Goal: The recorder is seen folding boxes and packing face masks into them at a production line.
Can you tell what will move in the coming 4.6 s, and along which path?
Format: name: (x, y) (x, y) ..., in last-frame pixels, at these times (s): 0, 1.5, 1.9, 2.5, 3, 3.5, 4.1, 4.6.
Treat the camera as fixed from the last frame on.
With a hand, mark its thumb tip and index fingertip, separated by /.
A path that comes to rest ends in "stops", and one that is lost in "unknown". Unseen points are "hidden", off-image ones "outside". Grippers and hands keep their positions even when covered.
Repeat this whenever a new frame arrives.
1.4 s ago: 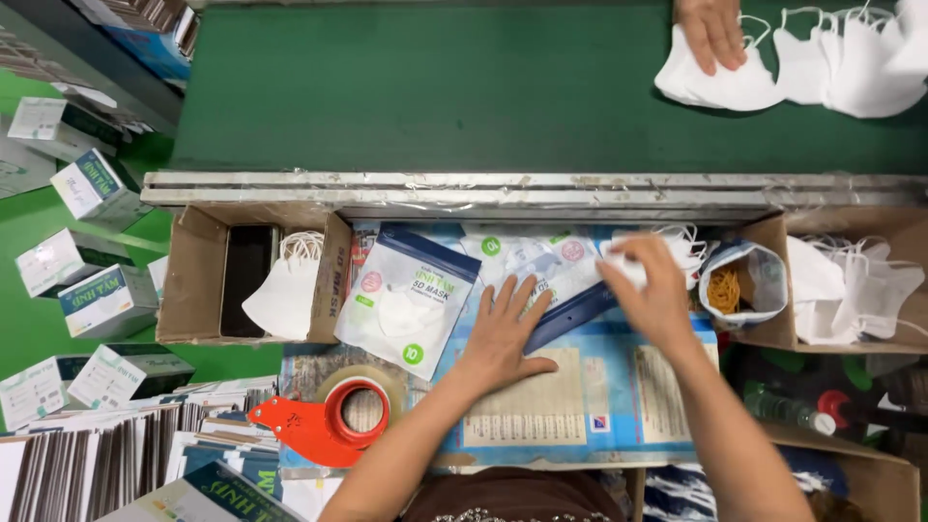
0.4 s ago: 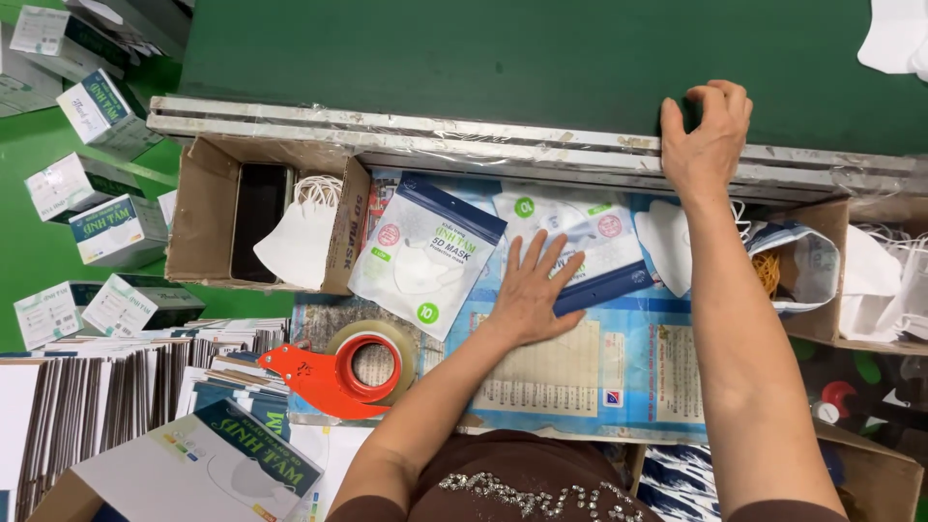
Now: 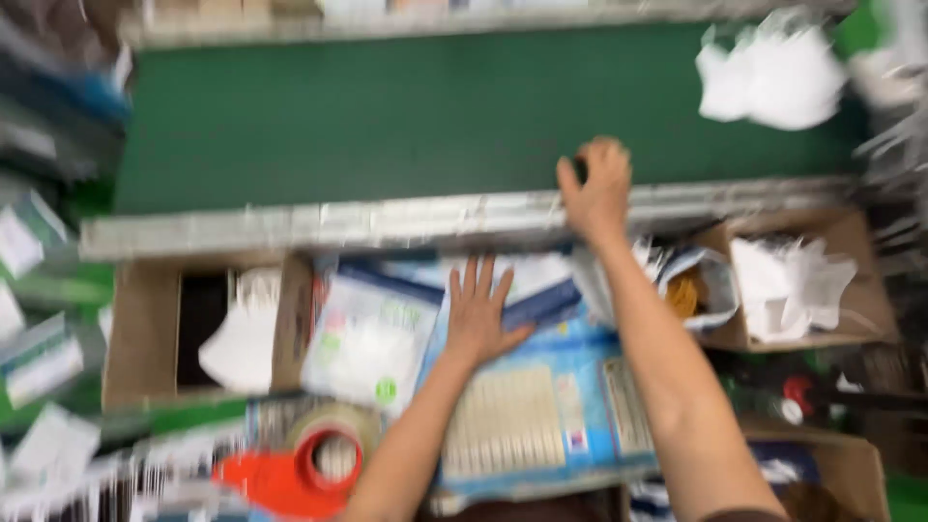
stack of white face masks: (761, 80) (668, 50) (655, 53) (541, 368) (540, 398) (555, 393) (612, 357) (612, 348)
left hand: (532, 325)/(511, 266) (479, 292)/(448, 264) (480, 290)/(451, 266) (524, 400)/(519, 356) (529, 463)/(536, 396) (522, 448)/(528, 413) (522, 350)/(528, 332) (529, 322)/(528, 319)
right hand: (565, 159)/(583, 151) (620, 91)/(677, 40) (633, 91)/(631, 65) (553, 403)/(560, 350) (554, 429)/(556, 393) (562, 430)/(568, 389) (569, 391)/(566, 365) (578, 362)/(574, 343)

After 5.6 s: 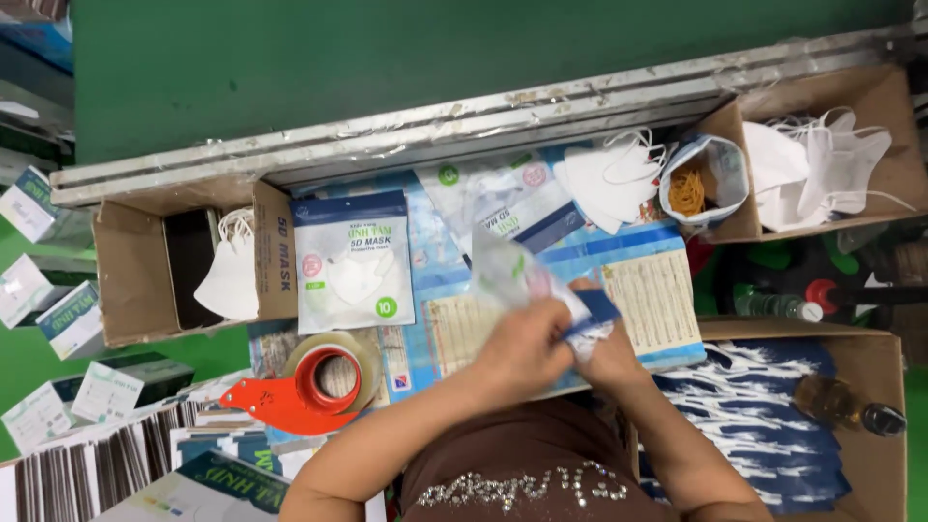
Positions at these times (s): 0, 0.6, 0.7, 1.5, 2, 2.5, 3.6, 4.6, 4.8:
blue-topped mask pouch: (534, 287) (564, 370) (554, 372) (548, 337) (342, 261) stops
blue-topped mask pouch: (505, 200) (505, 200) (505, 200) (505, 200) (505, 200) (505, 200) (502, 250) (512, 228) (504, 222)
pile of empty mask pouches: (502, 203) (502, 203) (502, 203) (502, 203) (502, 203) (502, 203) (498, 254) (507, 228) (498, 231)
left hand: (567, 345)/(559, 323) (575, 359)/(573, 326) (568, 348)/(566, 332) (523, 292)/(513, 275) (333, 253)/(291, 234) (474, 237)/(428, 200) (473, 261)/(463, 252) (534, 294)/(500, 240) (497, 283)/(457, 238)
right hand: (557, 339)/(566, 302) (590, 373)/(573, 359) (600, 354)/(593, 326) (618, 344)/(614, 337) (540, 346)/(536, 333) (521, 216)/(525, 189) (559, 251)/(569, 226) (517, 69)/(545, 13) (516, 69)/(544, 15)

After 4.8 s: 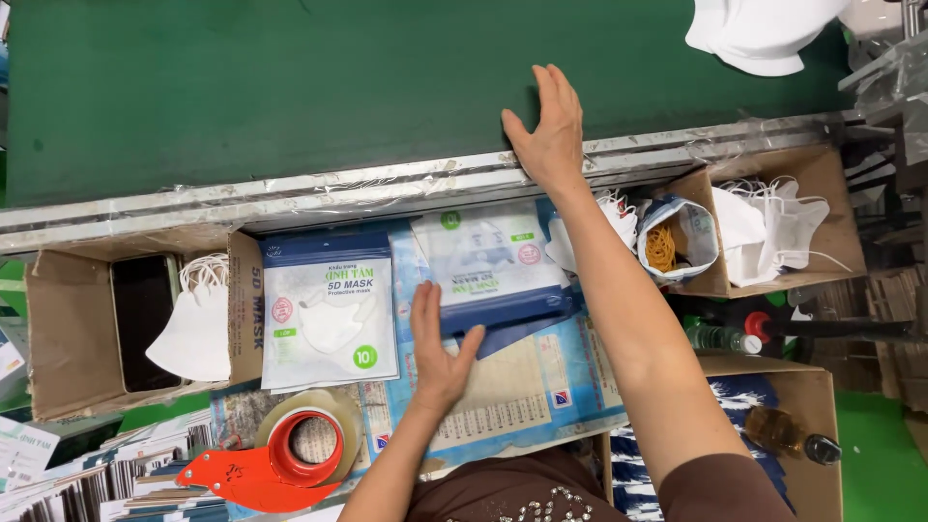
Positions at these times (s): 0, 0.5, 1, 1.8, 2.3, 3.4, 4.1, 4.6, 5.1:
stack of white face masks: (754, 32) (754, 32) (754, 32) (554, 255) (529, 384) (531, 451) (608, 327) (598, 320) (580, 349)
blue-topped mask pouch: (490, 265) (504, 254) (504, 254) (504, 254) (504, 254) (504, 254) (504, 254) (505, 251) (507, 292)
left hand: (489, 333)/(446, 286) (492, 335)/(459, 292) (508, 329)/(496, 288) (505, 338)/(474, 281) (485, 431)/(487, 360) (501, 459)/(514, 434) (505, 326)/(514, 301) (506, 286)/(507, 278) (527, 327)/(523, 327)
right hand: (509, 115)/(539, 66) (510, 111)/(534, 69) (490, 121)/(517, 49) (582, 278)/(583, 237) (538, 406)/(537, 366) (523, 438)/(516, 384) (556, 355)/(543, 333) (570, 342)/(573, 310) (549, 358)/(540, 341)

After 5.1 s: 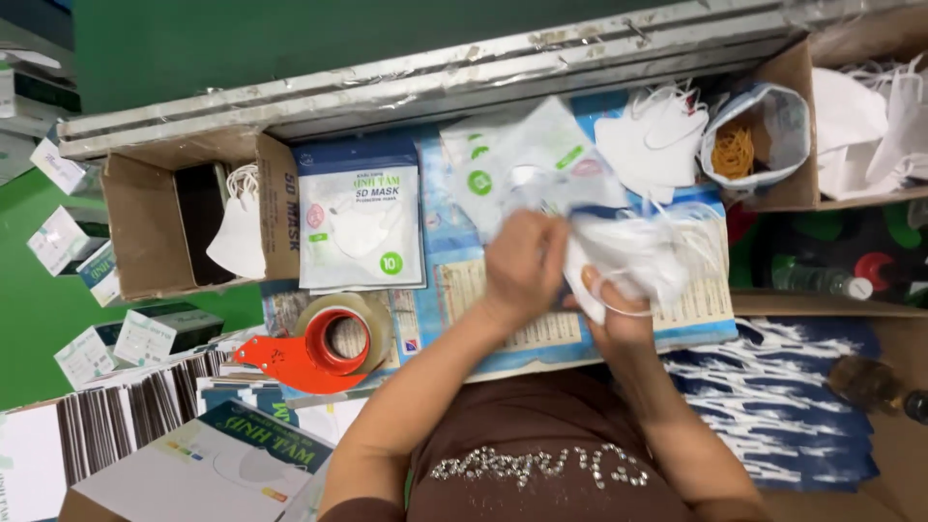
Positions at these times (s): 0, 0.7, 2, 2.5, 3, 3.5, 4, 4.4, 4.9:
stack of white face masks: (631, 264) (634, 335) hidden hidden hidden hidden hidden hidden hidden
blue-topped mask pouch: (536, 181) (572, 302) (575, 343) (563, 335) (453, 270) (356, 211) (341, 201) stops
blue-topped mask pouch: hidden (489, 173) (489, 173) (489, 173) (489, 173) (489, 173) (496, 151) (521, 184) (494, 180)
left hand: (557, 219)/(552, 219) (603, 356)/(596, 327) (582, 333)/(588, 322) (565, 302)/(553, 297) (430, 230)/(398, 200) (402, 200)/(401, 174) (483, 209)/(495, 174) (532, 269)/(552, 231) (539, 255)/(553, 216)
right hand: (593, 270)/(586, 254) (612, 324)/(605, 306) (583, 336)/(585, 321) (605, 347)/(609, 341) (594, 308)/(580, 315) (573, 312)/(576, 306) (575, 315)/(578, 310) (575, 311)/(577, 308) (511, 120)/(539, 64)

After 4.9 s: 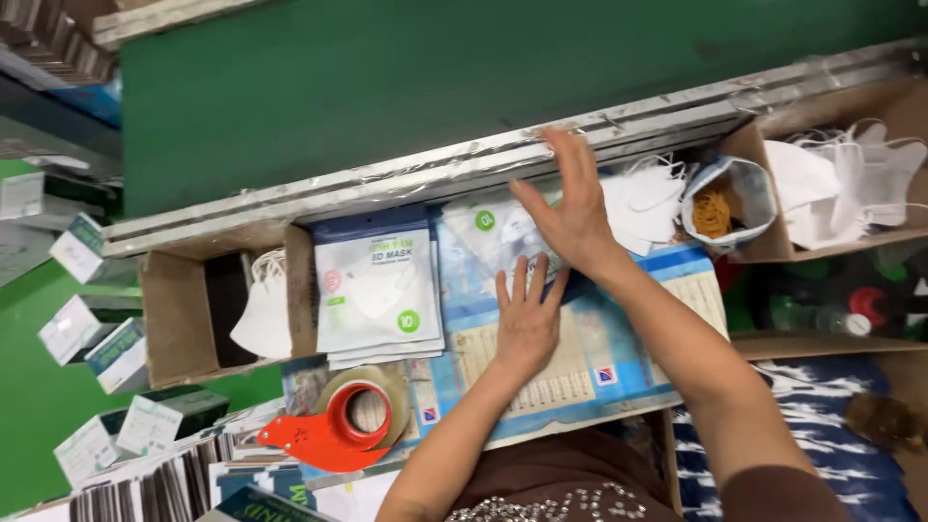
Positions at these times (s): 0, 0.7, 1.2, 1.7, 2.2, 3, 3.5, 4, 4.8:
stack of white face masks: hidden outside outside (559, 154) (529, 319) (569, 398) (650, 280) (648, 274) (636, 285)
blue-topped mask pouch: (508, 244) (518, 233) (518, 233) (518, 233) (518, 233) (518, 233) (518, 226) (519, 223) (525, 252)
left hand: (553, 309)/(563, 273) (567, 313)/(550, 270) (563, 318)/(548, 277) (561, 315)/(533, 262) (532, 356)/(522, 311) (543, 385)/(557, 363) (546, 289)/(547, 282) (547, 263)/(546, 260) (570, 300)/(557, 292)
right hand: (524, 193)/(547, 148) (517, 110)/(543, 45) (615, 20)/outside (609, 184)/(603, 153) (544, 364)/(544, 312) (570, 377)/(562, 323) (622, 296)/(613, 280) (610, 294)/(612, 261) (595, 307)/(587, 292)

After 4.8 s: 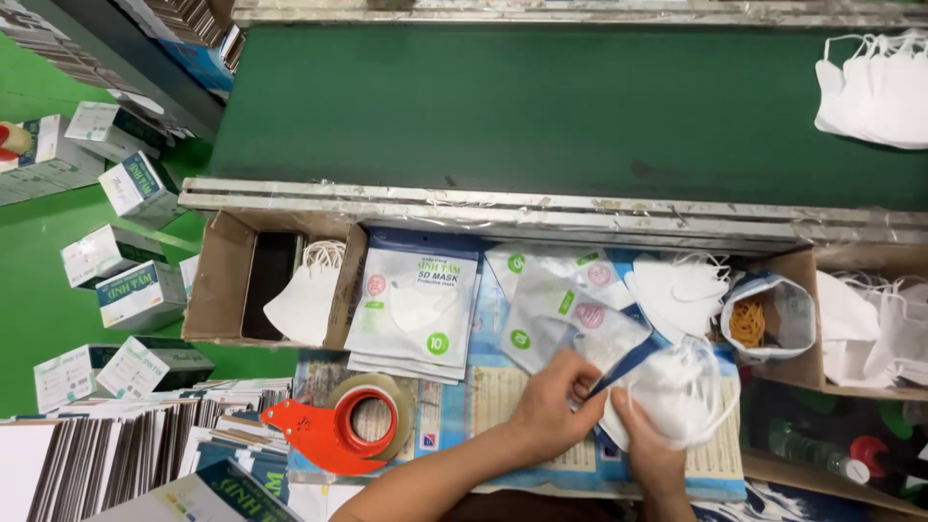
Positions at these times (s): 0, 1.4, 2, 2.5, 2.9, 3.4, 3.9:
blue-topped mask pouch: (573, 331) (607, 481) (576, 460) (573, 448) (457, 332) (422, 299) (415, 300)
open white mask carton: (196, 499) (196, 499) (196, 499) (196, 499) (196, 499) (196, 499) outside
left hand: (607, 391)/(597, 379) (615, 479)/(587, 464) (579, 435)/(568, 417) (570, 433)/(558, 418) (463, 316)/(413, 277) (420, 291)/(401, 268) (141, 481)/(105, 436)
right hand: (619, 402)/(615, 385) (623, 471)/(621, 448) (622, 481)/(626, 469) (623, 489)/(620, 475) (582, 429)/(572, 414) (529, 471)/(528, 453) (511, 478)/(506, 458)

